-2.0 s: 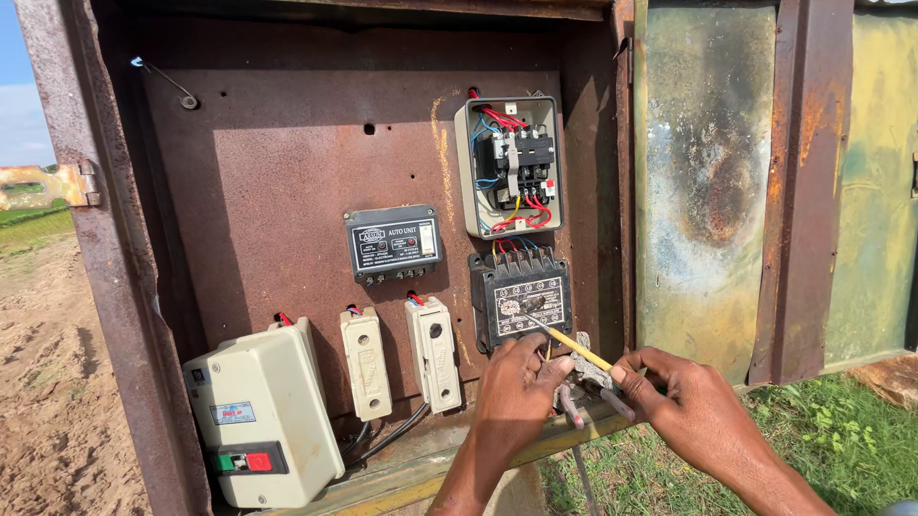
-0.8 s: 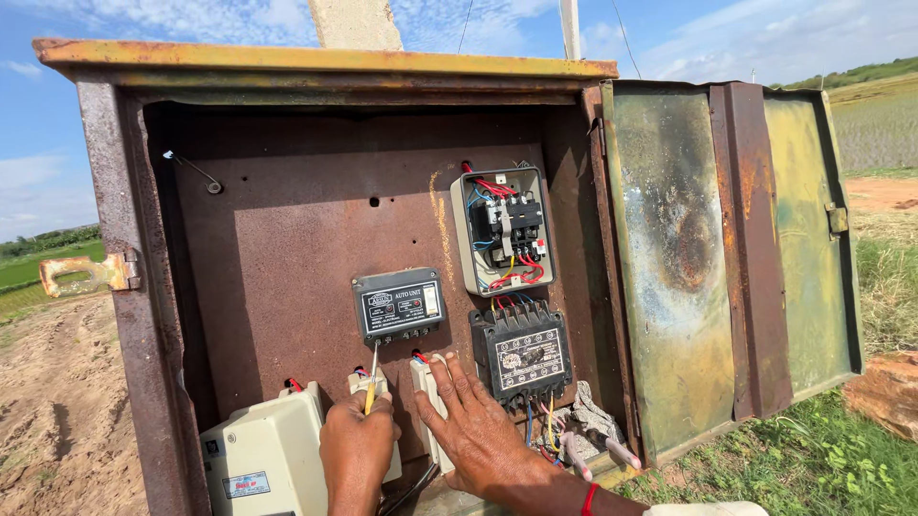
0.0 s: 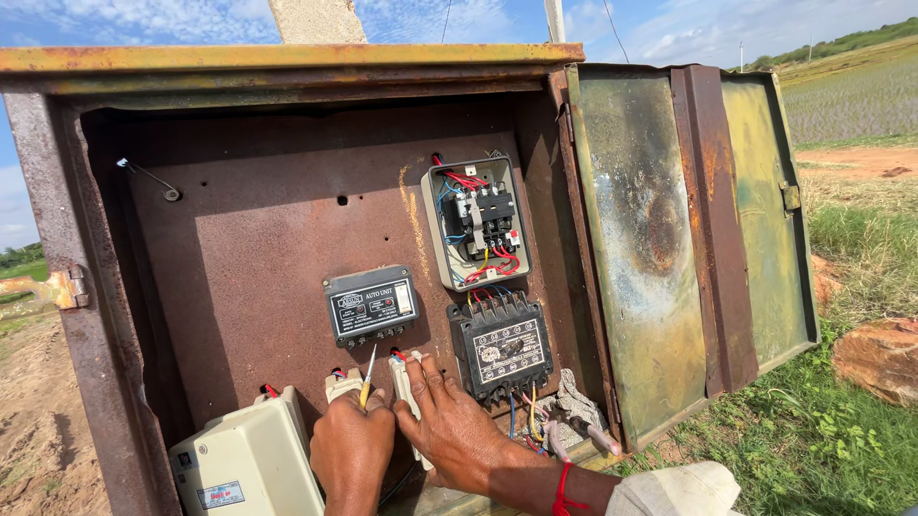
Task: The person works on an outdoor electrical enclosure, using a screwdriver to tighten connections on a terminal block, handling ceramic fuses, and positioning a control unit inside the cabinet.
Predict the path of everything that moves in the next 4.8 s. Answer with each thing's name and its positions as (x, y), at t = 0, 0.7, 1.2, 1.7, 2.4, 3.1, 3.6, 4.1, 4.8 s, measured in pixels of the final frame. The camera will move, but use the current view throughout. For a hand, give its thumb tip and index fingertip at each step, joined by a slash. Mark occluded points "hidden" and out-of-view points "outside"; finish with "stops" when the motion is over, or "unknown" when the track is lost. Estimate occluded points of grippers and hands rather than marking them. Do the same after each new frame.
screwdriver with green handle and yellow shaft: (361, 404) (367, 416) (455, 482) (434, 493) (446, 497) hidden hidden outside outside
white ceramic fuse carrier: (412, 409) (470, 448) (545, 441) (510, 447) (516, 421) (517, 394) (508, 416) (510, 434) (487, 505)
left hand: (381, 397)/(368, 417) (388, 397)/(384, 423) (481, 455)/(485, 464) (468, 469)/(472, 466) (465, 445)/(470, 431) unknown
right hand: (435, 477)/(408, 399) outside/(448, 408) (527, 489)/(553, 394) (518, 489)/(552, 370) (520, 430)/(499, 424) (529, 399)/(508, 396) (529, 414)/(508, 403) (531, 429)/(497, 414) (505, 482)/(475, 483)

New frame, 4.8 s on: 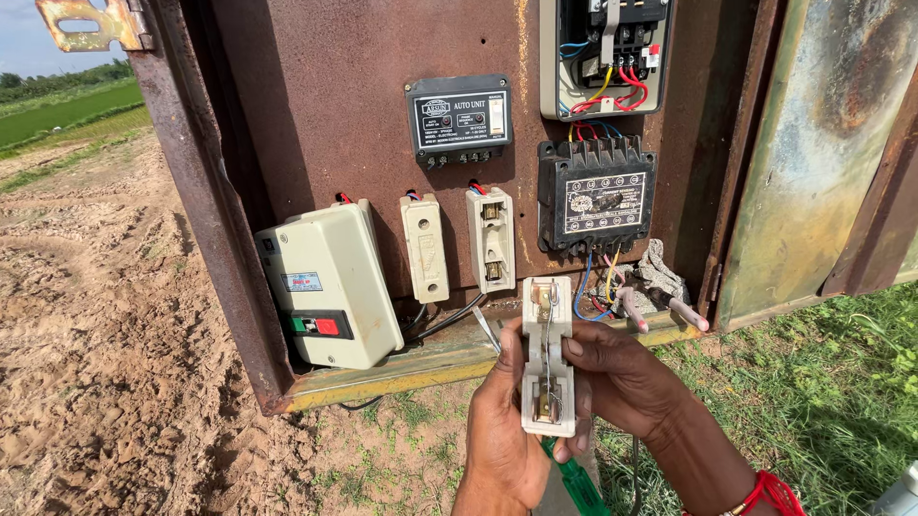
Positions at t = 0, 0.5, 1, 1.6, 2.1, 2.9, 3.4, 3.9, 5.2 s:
screwdriver with green handle and yellow shaft: (536, 416) (496, 388) (501, 387) (503, 382) (494, 377) (500, 384) (496, 382) (497, 382) (479, 380)
white ceramic fuse carrier: (546, 355) (511, 349) (512, 344) (516, 344) (514, 346) (516, 345) (509, 342) (512, 340) (486, 341)
left hand: (498, 335)/(557, 327) (475, 346)/(519, 319) (477, 345)/(522, 317) (483, 343)/(526, 314) (483, 347)/(524, 315) (492, 347)/(530, 315) (480, 340)/(522, 323) (481, 333)/(512, 322) (463, 333)/(492, 326)
right hand: (570, 339)/(534, 332) (578, 402)/(563, 388) (561, 419)/(548, 403) (573, 420)/(555, 398) (557, 443)/(565, 399) (559, 441)/(557, 410) (595, 415)/(594, 401) (570, 408)/(566, 381) (538, 426)/(546, 410)

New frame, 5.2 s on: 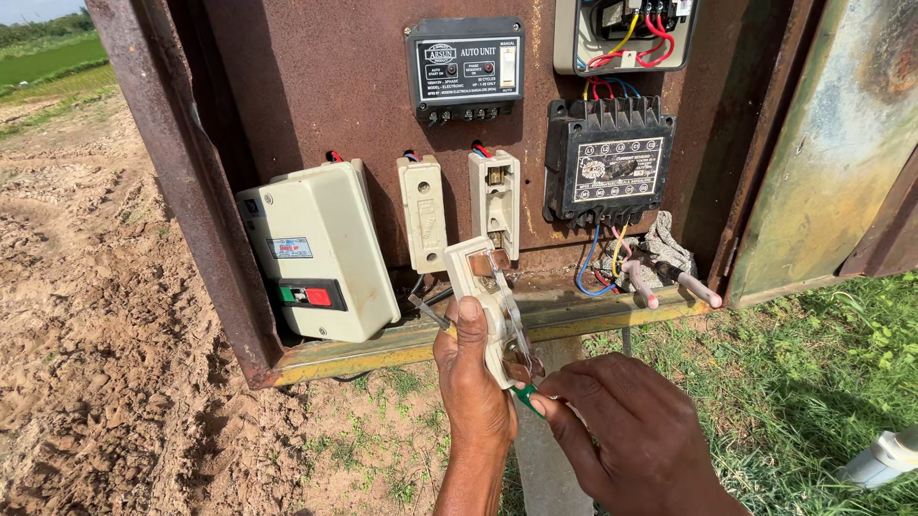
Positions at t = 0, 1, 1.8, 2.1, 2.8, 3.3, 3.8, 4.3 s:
screwdriver with green handle and yellow shaft: (478, 353) (479, 358) (468, 354) (480, 354) (490, 359) (514, 378) (509, 375) (489, 365)
white ceramic fuse carrier: (488, 311) (469, 312) (477, 318) (483, 320) (508, 327) (513, 333) (506, 330) (499, 325)
left hand: (463, 303)/(492, 296) (433, 311)/(475, 298) (461, 313)/(488, 311) (482, 313)/(493, 298) (521, 326)/(521, 321) (505, 317)/(522, 324) (500, 314)/(513, 324) (504, 318)/(507, 323)
right hand: (543, 403)/(553, 386) (601, 401)/(582, 431) (540, 432)/(552, 439) (542, 447)/(549, 441) (558, 341)/(576, 345) (586, 355)/(603, 362) (573, 384)/(586, 388) (555, 411)/(565, 406)

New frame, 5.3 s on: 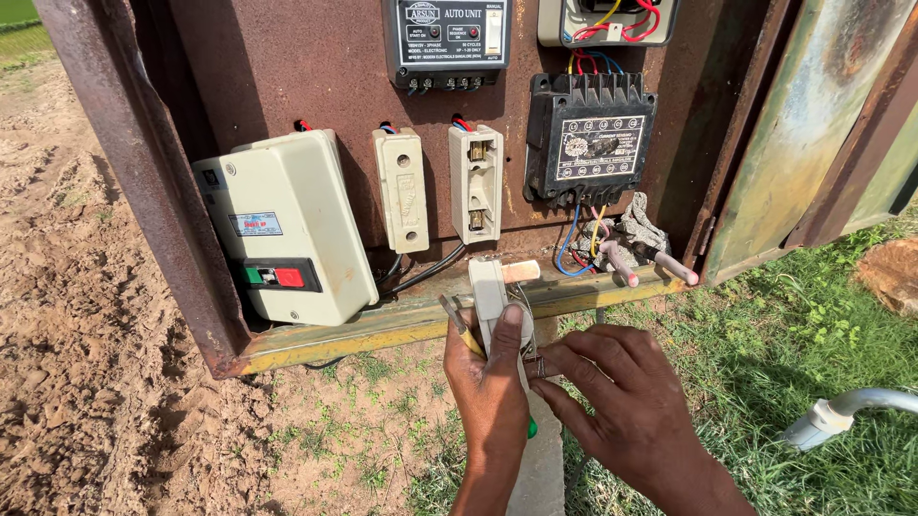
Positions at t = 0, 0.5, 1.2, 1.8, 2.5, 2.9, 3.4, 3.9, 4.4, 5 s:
screwdriver with green handle and yellow shaft: (485, 361) (482, 358) (468, 358) (476, 348) (450, 353) (453, 364) (516, 377) (486, 348) (436, 323) (442, 329)
white ceramic fuse carrier: (499, 321) (496, 319) (483, 322) (468, 312) (473, 320) (464, 328) (534, 325) (563, 243) (513, 221) (501, 214)
left hand: (510, 307)/(508, 310) (503, 310)/(502, 318) (487, 320)/(488, 300) (440, 318)/(481, 307) (471, 327)/(483, 287) (453, 332)/(461, 300) (505, 317)/(524, 314) (508, 306)/(516, 318) (448, 307)/(457, 291) (450, 332)/(460, 298)
right hand: (542, 388)/(552, 352) (539, 379)/(553, 354) (529, 378)/(549, 378) (502, 391)/(531, 341) (513, 376)/(533, 366) (534, 409)/(580, 419) (554, 363)/(577, 330) (582, 240)/(606, 227) (506, 209)/(535, 191) (481, 186)/(518, 173)

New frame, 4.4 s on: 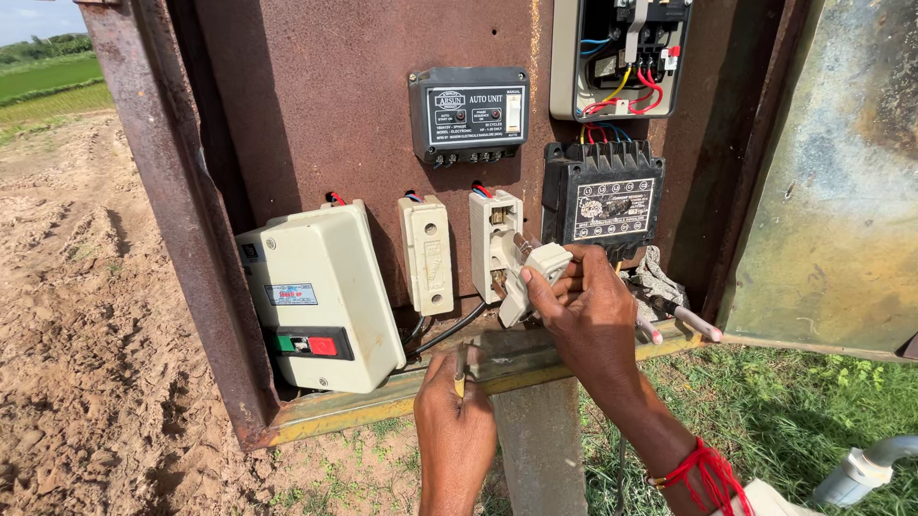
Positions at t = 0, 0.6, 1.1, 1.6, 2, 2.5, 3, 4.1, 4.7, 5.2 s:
screwdriver with green handle and yellow shaft: (460, 387) (466, 393) (465, 401) (465, 410) (455, 408) (444, 410) (461, 403) (561, 352) (593, 370) (606, 364)
white ceramic fuse carrier: (532, 282) (521, 276) (516, 261) (504, 253) (503, 255) (511, 251) stops
left hand: (473, 371)/(481, 354) (475, 396)/(483, 361) (470, 405)/(483, 370) (466, 382)/(478, 360) (463, 402)/(483, 372) (459, 398)/(485, 381) (484, 365)/(501, 358) (583, 310)/(599, 338) (605, 318)/(610, 335) (601, 309)/(613, 339)
right hand: (529, 275)/(555, 257) (504, 253)/(539, 240) (496, 229)/(531, 218) (487, 218)/(529, 201) (490, 206)/(517, 200) (512, 341)/(526, 347) (562, 345)/(571, 348) (617, 395)/(621, 361) (620, 413)/(618, 393) (615, 400)/(612, 382)

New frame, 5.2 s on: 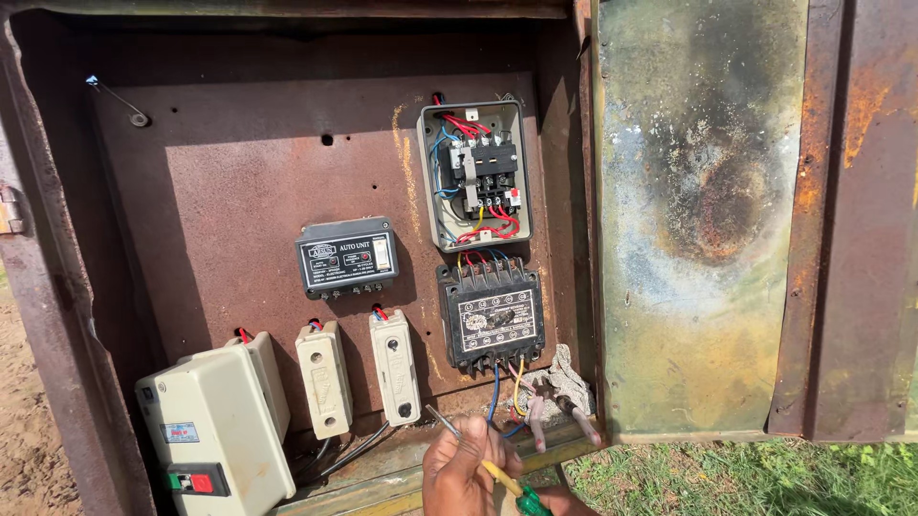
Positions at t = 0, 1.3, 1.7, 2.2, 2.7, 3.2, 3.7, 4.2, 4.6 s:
screwdriver with green handle and yellow shaft: (495, 472) outside outside outside outside outside hidden hidden hidden
cream starter cover with green and red buttons: (212, 433) (212, 433) (213, 434) (212, 423) (301, 420) (418, 437) (513, 417) (546, 390) (529, 341)
left hand: (473, 419)/(484, 448) (251, 461)/(293, 489) outside outside (245, 504)/(241, 473) outside/(382, 472) (493, 475)/(468, 427) (517, 443)/(484, 400) (527, 416)/(486, 371)
right hand: (516, 509)/(518, 489) outside/(395, 481) (209, 513)/(278, 410) (205, 493)/(268, 400) (320, 474)/(361, 392) (471, 415)/(468, 384) (540, 364)/(531, 352) (580, 347)/(586, 313) (520, 351)/(588, 273)

